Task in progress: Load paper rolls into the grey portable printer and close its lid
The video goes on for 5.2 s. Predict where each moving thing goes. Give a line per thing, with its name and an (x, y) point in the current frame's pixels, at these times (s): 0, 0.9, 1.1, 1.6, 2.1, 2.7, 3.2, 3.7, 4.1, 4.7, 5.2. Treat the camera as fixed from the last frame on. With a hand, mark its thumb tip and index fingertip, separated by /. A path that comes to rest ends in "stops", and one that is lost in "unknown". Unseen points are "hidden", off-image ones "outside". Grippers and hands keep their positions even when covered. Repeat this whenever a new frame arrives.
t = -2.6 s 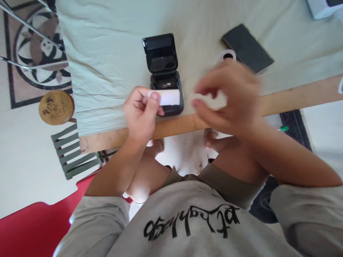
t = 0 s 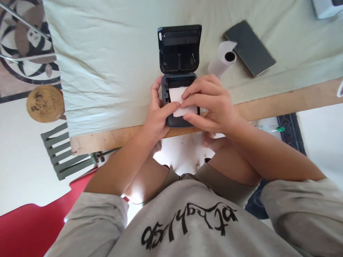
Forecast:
grey portable printer: (180, 91) (188, 97) (183, 98) (184, 104) (186, 104) (186, 104) (185, 104) (187, 101) (184, 100) (186, 94) (192, 96)
white paper roll with narrow core: (183, 100) (189, 108) (185, 112) (184, 126) (186, 126) (187, 126) (186, 126) (191, 121) (185, 118) (185, 108) (192, 112)
left hand: (180, 102)/(166, 82) (190, 115)/(170, 78) (185, 111)/(166, 78) (177, 99)/(175, 86) (181, 101)/(181, 97) (183, 102)/(180, 96) (183, 101)/(180, 94) (166, 87)/(177, 92) (165, 87)/(177, 94) (169, 87)/(182, 92) (179, 94)/(185, 96)
right hand: (183, 113)/(183, 110) (216, 70)/(209, 63) (199, 94)/(199, 88) (191, 117)/(190, 74) (190, 112)/(190, 76) (191, 112)/(191, 77) (191, 113)/(190, 76) (192, 101)/(191, 71) (191, 109)/(192, 66) (228, 45)/(247, 71) (198, 106)/(191, 98)

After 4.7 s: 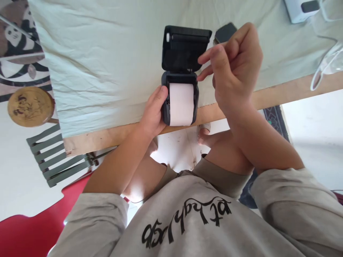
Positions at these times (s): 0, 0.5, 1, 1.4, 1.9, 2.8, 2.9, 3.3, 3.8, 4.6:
grey portable printer: (181, 89) (186, 91) (174, 86) (166, 82) (164, 82) (166, 83) stops
white paper roll with narrow core: (181, 101) (186, 106) (242, 48) (222, 75) (211, 76) (202, 80) stops
white paper roll with wide black core: (216, 58) (216, 58) (216, 58) (216, 58) (216, 58) (216, 58) (216, 58) (220, 52) (233, 84) (231, 66)
left hand: (165, 82)/(177, 88) (175, 89)/(180, 92) (153, 79)/(171, 85) (144, 76)/(165, 79) (147, 76)/(164, 78) (145, 77)/(164, 79) (144, 77)/(165, 79) (145, 77)/(165, 80) (146, 77)/(166, 80) (149, 80)/(167, 80)
right hand: (216, 42)/(233, 65) (192, 101)/(185, 94) (244, 58)/(249, 49) (206, 88)/(208, 81) (210, 85)/(207, 67) (212, 87)/(205, 66) (231, 75)/(228, 53) (214, 65)/(217, 43) (237, 80)/(229, 70) (236, 55)/(231, 58)

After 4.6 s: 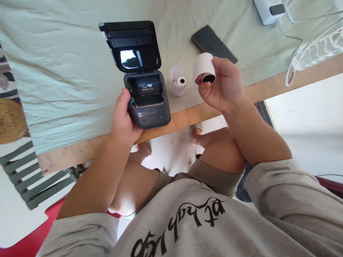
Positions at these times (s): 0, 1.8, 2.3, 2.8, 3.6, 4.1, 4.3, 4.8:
grey portable printer: (145, 90) hidden (152, 94) (152, 95) (153, 97) (150, 99) (148, 97) (155, 95)
white paper roll with wide black core: (205, 69) (194, 101) (184, 95) (188, 89) (175, 92) (150, 94) (138, 99) (155, 107)
right hand: (210, 58)/(206, 60) (187, 112)/(179, 101) (189, 91)/(181, 81) (190, 84)/(188, 71) (178, 102)/(165, 85) (163, 99)/(155, 96) (158, 97)/(158, 103) (171, 76)/(164, 53)

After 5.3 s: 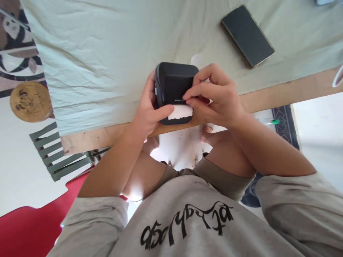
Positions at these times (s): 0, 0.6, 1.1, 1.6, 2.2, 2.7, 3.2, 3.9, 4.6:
grey portable printer: (176, 93) (175, 98) (174, 93) (172, 92) (172, 91) (171, 87) (167, 90) (165, 90) (164, 91)
white paper roll with wide black core: (181, 111) (177, 119) (177, 110) (172, 109) (176, 98) (179, 105) (201, 85) (229, 59) (229, 59)
left hand: (175, 109)/(166, 77) (171, 98)/(173, 85) (152, 79)/(168, 78) (151, 79)/(164, 82) (163, 85)/(168, 82) (155, 82)/(167, 81) (146, 74)/(162, 79) (143, 75)/(161, 80) (142, 76)/(160, 80)
right hand: (189, 102)/(184, 100) (184, 108)/(180, 85) (187, 102)/(181, 75) (183, 106)/(183, 72) (184, 85)/(184, 86) (188, 109)/(185, 89) unknown

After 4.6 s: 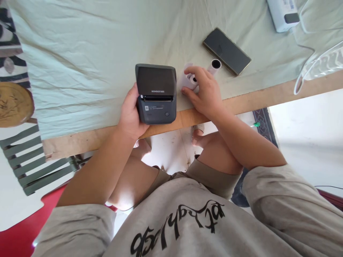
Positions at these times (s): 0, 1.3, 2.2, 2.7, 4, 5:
grey portable printer: (156, 94) (157, 94) (161, 91) (160, 91) (160, 92) (164, 99)
white paper roll with narrow core: (190, 81) (191, 91) (166, 73) (165, 87) (164, 106) (166, 119)
left hand: (135, 80)/(152, 84) (134, 77)/(153, 84) (147, 82)/(158, 87) (150, 83)/(158, 88) (163, 103)/(145, 68) (161, 99)/(160, 89)
right hand: (185, 91)/(183, 77) (193, 84)/(188, 83) (169, 85)/(156, 61) (163, 94)/(170, 91) (172, 93)/(168, 87) (172, 109)/(170, 71)

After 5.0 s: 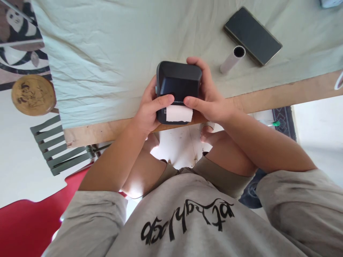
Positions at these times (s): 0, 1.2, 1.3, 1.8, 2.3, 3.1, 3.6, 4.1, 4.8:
grey portable printer: (178, 91) (178, 86) (179, 83) (179, 87) (170, 78) (175, 79) (176, 81) stops
white paper roll with narrow core: (179, 114) (182, 95) (181, 94) (183, 100) (227, 76) (203, 64) (203, 64) hidden hidden
white paper roll with wide black core: (233, 59) (233, 59) (233, 59) (233, 59) (233, 59) (233, 59) (238, 52) (191, 72) (177, 95)
left hand: (175, 92)/(173, 80) (168, 78)/(176, 82) (168, 78)/(176, 82) (171, 80)/(178, 82) (153, 71)/(169, 76) (158, 73)/(173, 75) (156, 74)/(172, 78) (163, 76)/(172, 80) (179, 97)/(165, 58)
right hand: (187, 102)/(185, 59) (218, 58)/(231, 70) (210, 63)/(222, 72) (190, 99)/(186, 84) (211, 79)/(217, 76) (234, 55)/(246, 31) (232, 62)/(242, 36) (203, 82)/(199, 67) (186, 94)/(187, 85)

